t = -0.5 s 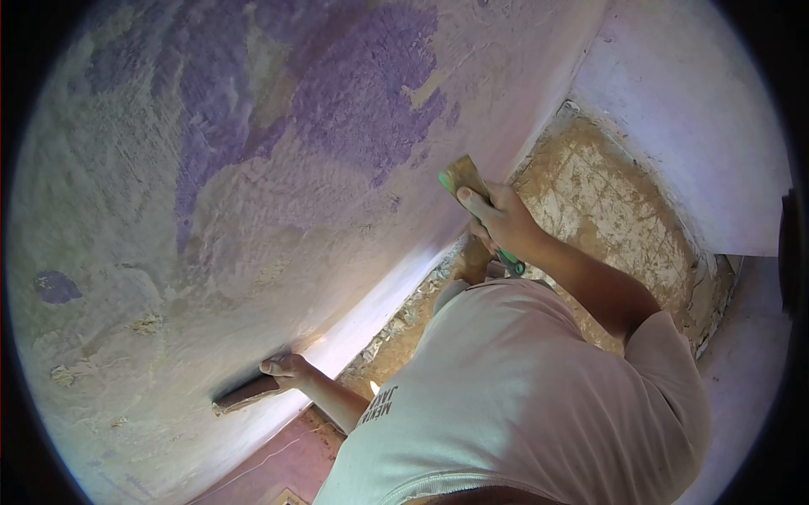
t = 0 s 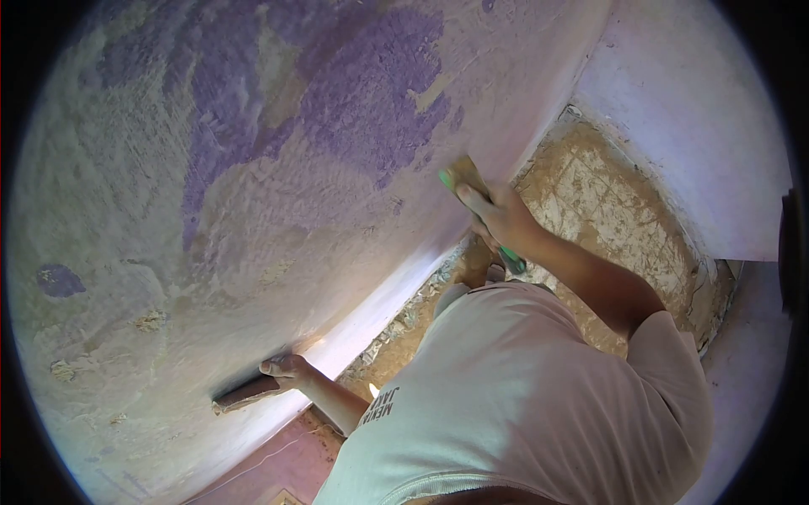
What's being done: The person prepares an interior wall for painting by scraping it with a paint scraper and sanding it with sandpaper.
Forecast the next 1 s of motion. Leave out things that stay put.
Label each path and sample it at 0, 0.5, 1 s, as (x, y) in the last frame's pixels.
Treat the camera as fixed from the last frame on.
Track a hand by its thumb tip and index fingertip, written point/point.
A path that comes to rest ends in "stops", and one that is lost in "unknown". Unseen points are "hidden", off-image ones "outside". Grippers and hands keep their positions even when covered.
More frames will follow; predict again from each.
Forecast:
paint scraper with green handle: (478, 207) (472, 199) (485, 223)
right hand: (460, 190)/(470, 210) (458, 178)/(466, 203) (465, 203)/(475, 225)

